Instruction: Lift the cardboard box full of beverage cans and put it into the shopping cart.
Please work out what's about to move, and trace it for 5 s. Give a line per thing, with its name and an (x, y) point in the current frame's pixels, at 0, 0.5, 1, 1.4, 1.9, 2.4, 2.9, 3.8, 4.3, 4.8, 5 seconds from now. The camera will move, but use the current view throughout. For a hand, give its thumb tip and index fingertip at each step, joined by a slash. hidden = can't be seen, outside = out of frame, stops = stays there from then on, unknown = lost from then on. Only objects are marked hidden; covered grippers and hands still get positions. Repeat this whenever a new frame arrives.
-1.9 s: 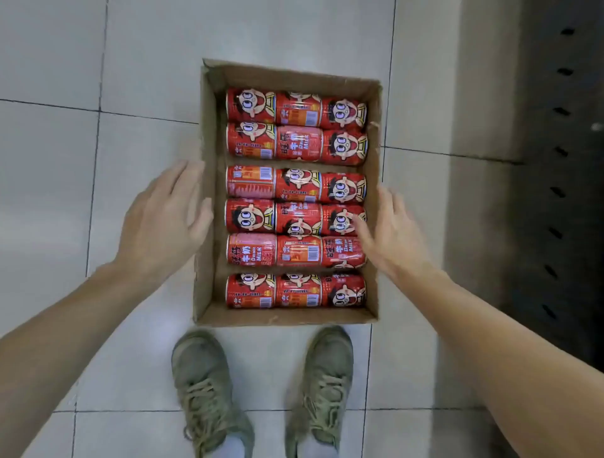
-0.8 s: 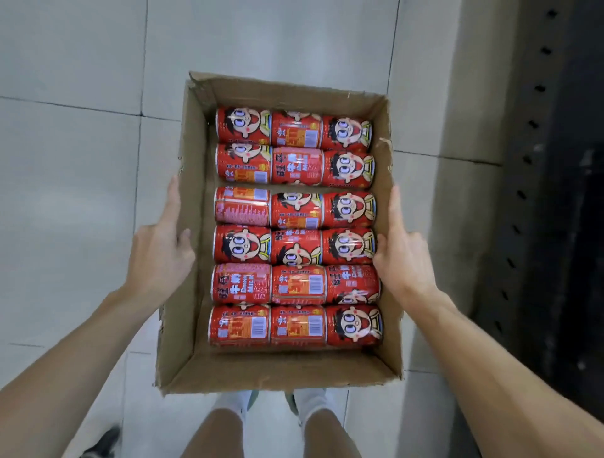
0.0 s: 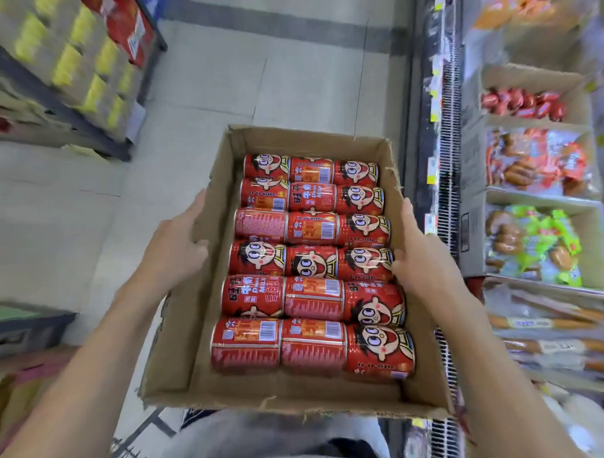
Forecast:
open cardboard box of cans: (304, 269) (320, 206) outside outside outside outside outside outside outside outside outside
red milk drink can: (245, 344) (230, 335) (201, 46) outside outside outside outside outside outside outside outside
red milk drink can: (253, 296) (238, 281) (210, 38) outside outside outside outside outside outside outside outside
red milk drink can: (258, 258) (242, 217) (220, 4) outside outside outside outside outside outside outside outside
red milk drink can: (261, 226) (247, 160) outside outside outside outside outside outside outside outside outside
left hand: (204, 242)/(207, 186) (171, 182)/(146, 83) outside outside outside outside outside outside outside outside outside
right hand: (389, 249)/(410, 194) (451, 196)/(509, 93) (406, 13)/outside outside outside outside outside outside outside outside outside

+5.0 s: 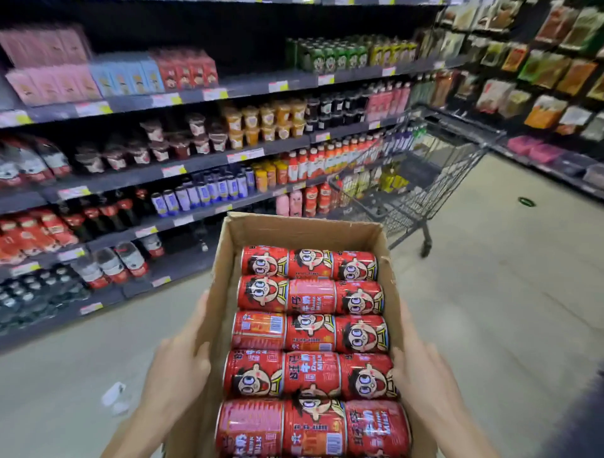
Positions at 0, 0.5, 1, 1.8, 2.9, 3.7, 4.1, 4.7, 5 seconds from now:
open cardboard box of cans: (302, 357) (355, 205) (373, 155) (406, 134) (398, 163) (384, 196) (380, 192) stops
red milk drink can: outside (314, 264) (336, 194) (369, 162) (366, 177) (350, 210) stops
red milk drink can: (250, 428) (317, 242) (343, 178) (377, 150) (376, 171) (360, 204) stops
red milk drink can: (255, 374) (319, 222) (347, 167) (381, 144) (383, 169) (367, 202) stops
red milk drink can: (259, 331) (321, 204) (350, 157) (385, 137) (390, 167) (374, 199) stops
left hand: (204, 343)/(204, 284) (292, 200)/(297, 163) (331, 145)/(337, 120) (371, 125)/(378, 107) (377, 155)/(388, 147) (362, 191)/(370, 180) (365, 187)/(363, 191) (363, 180)/(359, 185) (361, 185)/(358, 187)
right hand: (388, 349)/(403, 289) (406, 207)/(423, 168) (415, 160)/(425, 133) (440, 139)/(453, 122) (416, 177)/(434, 168) (398, 210)/(411, 208) (390, 198)/(390, 202) (388, 188)/(389, 192) (387, 186)/(387, 188)

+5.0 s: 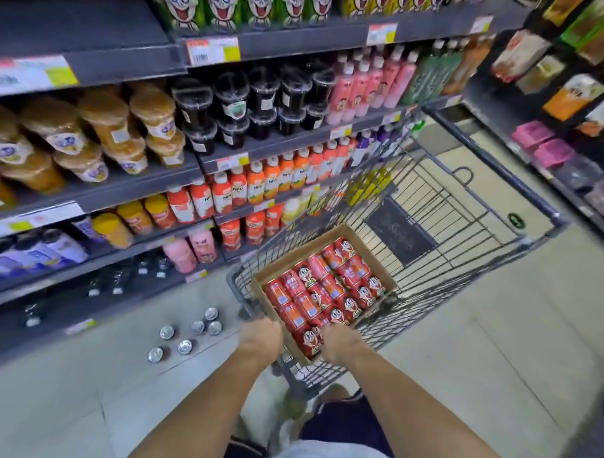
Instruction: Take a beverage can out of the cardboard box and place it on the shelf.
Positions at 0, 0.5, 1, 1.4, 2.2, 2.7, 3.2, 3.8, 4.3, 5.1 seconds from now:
red milk drink can: (277, 293) (277, 293) (277, 293) (275, 290) (213, 319) outside outside outside outside outside
red milk drink can: (293, 283) (293, 283) (293, 283) (288, 281) (254, 289) outside outside outside outside outside
left hand: (274, 339)/(269, 334) (302, 314)/(296, 311) (289, 288)/(273, 285) (284, 288)/(256, 286) (242, 323)/(210, 316) outside outside outside outside outside
right hand: (328, 343)/(329, 337) (328, 313)/(328, 307) (297, 287)/(295, 274) (290, 290)/(293, 275) (247, 316)/(257, 274) outside outside outside outside outside

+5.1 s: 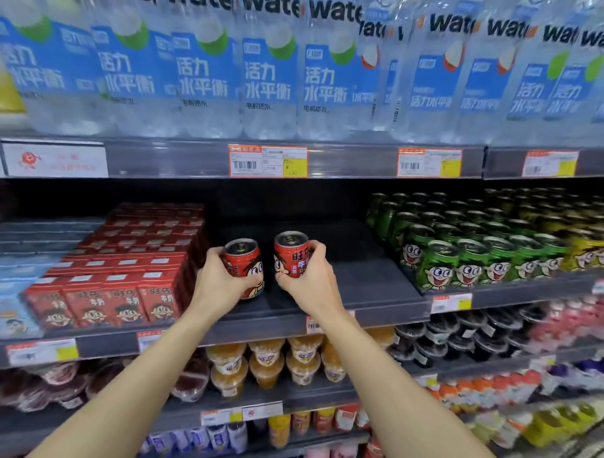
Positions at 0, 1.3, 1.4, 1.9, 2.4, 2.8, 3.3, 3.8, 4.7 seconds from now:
red milk drink can: (243, 268) (242, 276) (242, 275) (240, 254) (231, 224) stops
red milk drink can: (293, 257) (287, 275) (286, 275) (287, 275) (286, 275) (287, 273) (285, 275) (285, 275) (279, 267)
left hand: (263, 275)/(228, 248) (263, 283)/(216, 266) (261, 283)/(218, 267) (255, 264)/(222, 253) (244, 232)/(219, 224) (241, 226)/(221, 217) (243, 232)/(213, 221) (247, 274)/(231, 290) (238, 301)/(233, 308)
right hand: (277, 274)/(305, 244) (267, 284)/(295, 258) (268, 284)/(296, 255) (270, 285)/(301, 254) (269, 284)/(301, 252) (271, 284)/(301, 253) (270, 283)/(300, 252) (269, 285)/(300, 253) (265, 270)/(294, 249)

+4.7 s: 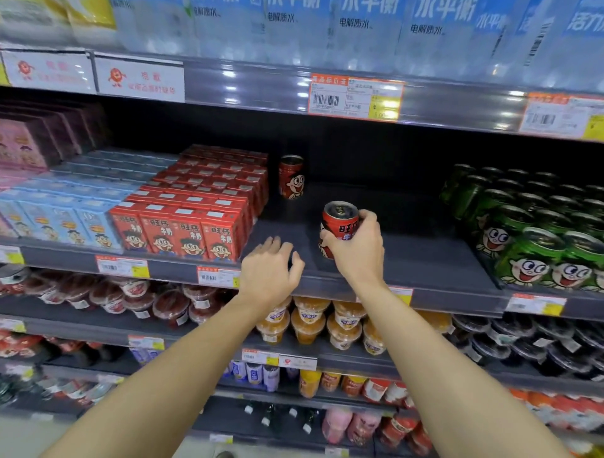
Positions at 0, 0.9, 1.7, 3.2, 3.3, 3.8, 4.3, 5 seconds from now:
red milk drink can: (339, 228) (321, 182) (320, 174) (317, 179) stops
left hand: (292, 256)/(285, 261) (292, 249)/(286, 256) (297, 249)/(287, 255) (280, 347)/(284, 303) (254, 393)/(265, 345) outside outside outside
right hand: (323, 229)/(357, 212) (308, 186)/(334, 173) (306, 178)/(334, 165) (289, 336)/(313, 297) (275, 396)/(305, 347) outside outside outside

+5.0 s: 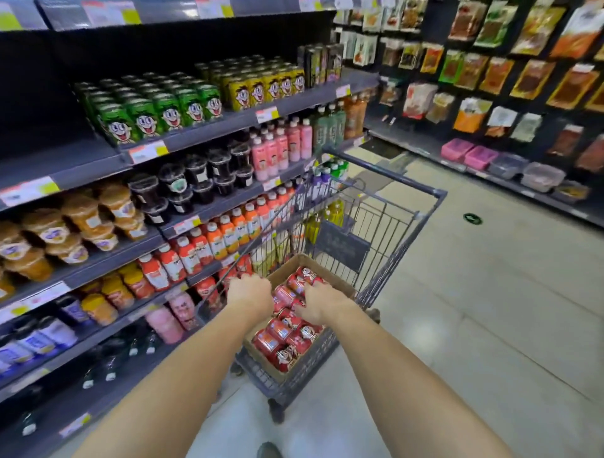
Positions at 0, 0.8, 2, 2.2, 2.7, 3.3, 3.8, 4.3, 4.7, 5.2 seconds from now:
red milk drink can: (274, 304) (274, 304) (273, 303) (272, 301) (265, 307) (219, 370) (79, 431) outside outside outside
red milk drink can: (284, 295) (284, 295) (282, 295) (283, 292) (279, 295) (242, 321) (133, 364) outside outside outside
left hand: (267, 292)/(260, 284) (269, 295)/(266, 290) (280, 297)/(269, 305) (280, 294)/(265, 301) (279, 297)/(256, 304) (246, 359)/(201, 367) (117, 413)/(27, 438) outside outside outside
right hand: (294, 305)/(308, 290) (290, 297)/(289, 289) (283, 301)/(283, 284) (282, 299)/(283, 281) (280, 305)/(276, 285) (245, 347)/(231, 298) (135, 401)/(119, 337) outside outside outside

